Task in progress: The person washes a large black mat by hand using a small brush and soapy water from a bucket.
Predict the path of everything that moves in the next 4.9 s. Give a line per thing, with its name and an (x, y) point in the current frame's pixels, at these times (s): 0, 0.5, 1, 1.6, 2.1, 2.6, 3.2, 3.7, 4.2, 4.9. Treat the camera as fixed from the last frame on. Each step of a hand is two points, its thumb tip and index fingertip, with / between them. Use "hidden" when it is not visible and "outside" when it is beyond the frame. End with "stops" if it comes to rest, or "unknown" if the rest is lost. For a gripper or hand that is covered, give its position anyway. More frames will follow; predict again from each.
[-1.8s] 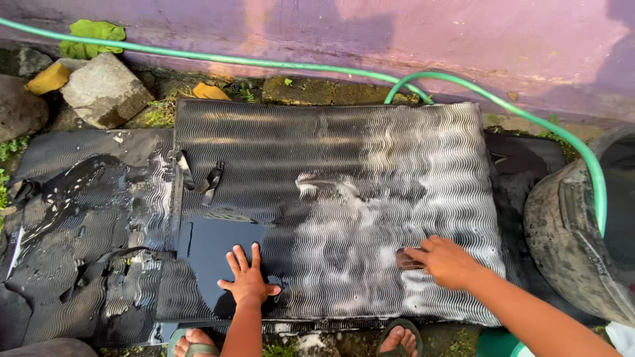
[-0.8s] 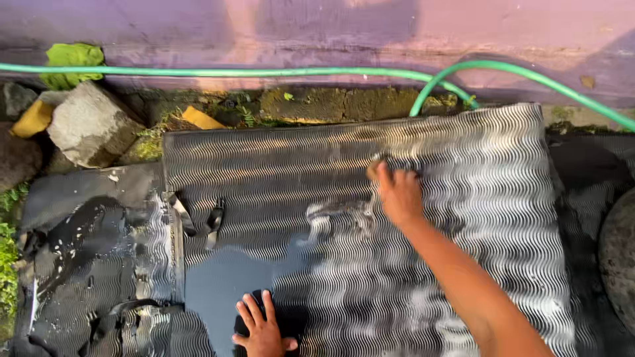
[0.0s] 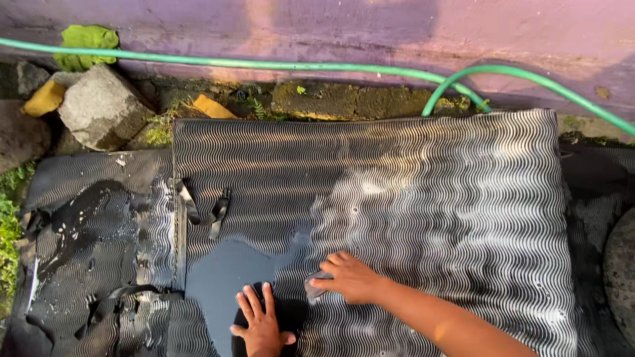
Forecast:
small wooden scrub brush: (319, 284) (326, 289) (357, 259) (367, 267) (383, 263) (391, 213) (398, 235) (414, 206) (405, 229) (353, 209)
right hand: (341, 279)/(311, 278) (327, 294)/(333, 285) (374, 270)/(353, 251) (368, 282)/(372, 255) (379, 272)/(392, 242) (386, 230)/(398, 203) (392, 248)/(406, 220) (406, 222)/(420, 195) (399, 245)/(409, 240) (363, 225)/(347, 207)

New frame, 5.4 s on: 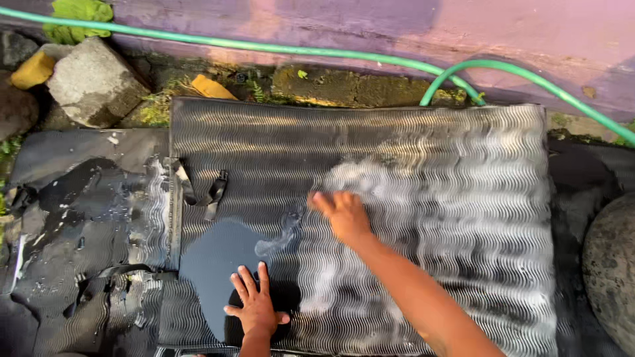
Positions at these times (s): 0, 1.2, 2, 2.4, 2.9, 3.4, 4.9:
small wooden scrub brush: (319, 200) (324, 202) (328, 306) (355, 236) (377, 307) (330, 281) (363, 241)
right hand: (317, 220)/(320, 213) (321, 218)/(327, 211) (336, 312)/(334, 301) (356, 254)/(364, 248) (374, 321)/(371, 309) (349, 286)/(326, 272) (370, 245)/(360, 229)

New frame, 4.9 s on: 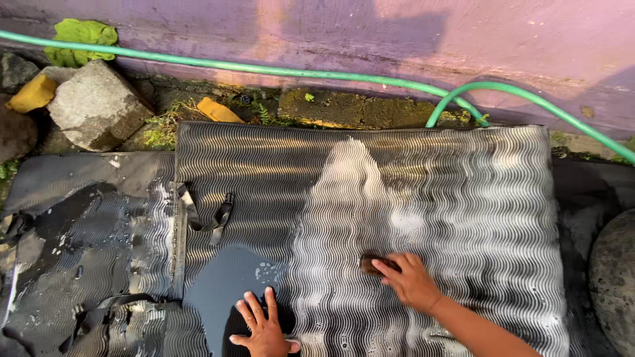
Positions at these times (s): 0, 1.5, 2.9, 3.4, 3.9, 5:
small wooden scrub brush: (375, 265) outside outside outside outside (304, 281)
large black wavy-ribbed mat: (365, 246) (365, 246) (395, 300) (366, 333) (351, 277) (351, 277)
left hand: (298, 348)/(267, 289) (296, 349)/(266, 292) outside/(321, 352) unknown
right hand: (382, 269)/(372, 252) outside/(444, 341) outside outside outside (310, 285)/(315, 281)

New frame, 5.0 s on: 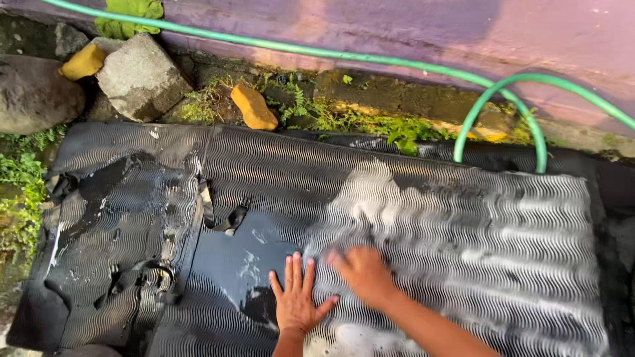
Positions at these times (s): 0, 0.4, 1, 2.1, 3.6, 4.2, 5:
small wooden scrub brush: (334, 259) (343, 148) (336, 155) (401, 157) (424, 252) (449, 232) (377, 176)
right hand: (340, 263)/(345, 261) (342, 159)/(351, 156) (337, 163)/(342, 164) (395, 169)/(401, 152) (428, 262)/(427, 241) (449, 243)/(455, 222) (376, 203)/(375, 180)

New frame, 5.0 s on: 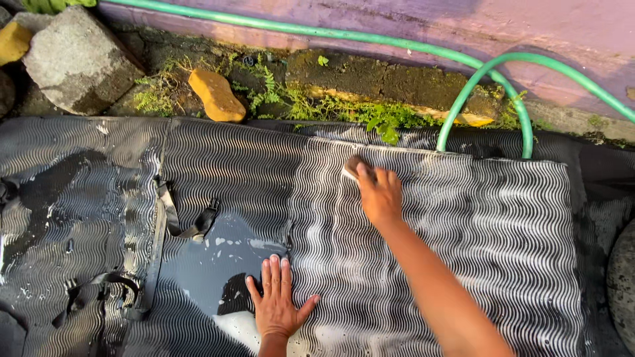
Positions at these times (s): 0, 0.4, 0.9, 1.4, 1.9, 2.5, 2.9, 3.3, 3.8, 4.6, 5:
small wooden scrub brush: (357, 170) (313, 252) (268, 254) (264, 253) (243, 243) (262, 230) (305, 146) (339, 162) (297, 243) (240, 248) (258, 282)
left hand: (319, 299)/(286, 261) (318, 299)/(282, 261) (317, 298)/(281, 264) (315, 295)/(280, 260) (314, 294)/(280, 260) (312, 296)/(278, 261) (315, 295)/(279, 259) (314, 297)/(278, 259) (270, 314)/(244, 280) (229, 335)/(199, 283) (230, 335)/(199, 285)
right hand: (357, 198)/(355, 174) (319, 258)/(321, 249) (276, 254)/(281, 247) (285, 259)/(262, 245) (250, 245)/(247, 236) (273, 234)/(279, 225) (309, 169)/(309, 148) (332, 184)/(340, 182) (300, 259)/(307, 239) (244, 259)/(252, 254) (256, 282)/(272, 304)

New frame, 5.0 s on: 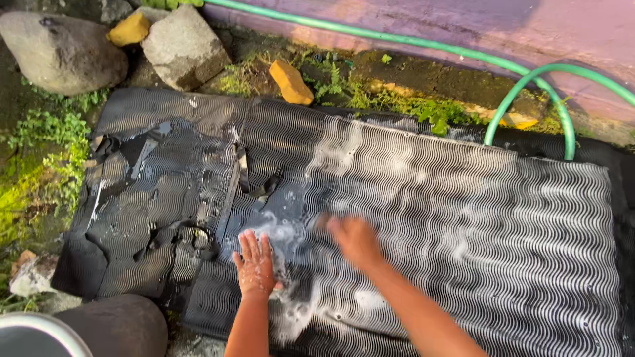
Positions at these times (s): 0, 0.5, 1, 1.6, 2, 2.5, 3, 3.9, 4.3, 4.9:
small wooden scrub brush: (326, 224) (316, 341) (305, 338) outside (331, 237) (340, 233) (349, 301) (317, 257) (337, 197) (343, 182)
right hand: (326, 223)/(336, 245) (334, 349)/(314, 333) (306, 336)/(311, 330) outside/(343, 349) (331, 260)/(329, 243) (334, 248)/(343, 244) (345, 302)/(356, 319) (329, 248)/(331, 265) (331, 217)/(339, 213) (345, 203)/(347, 187)

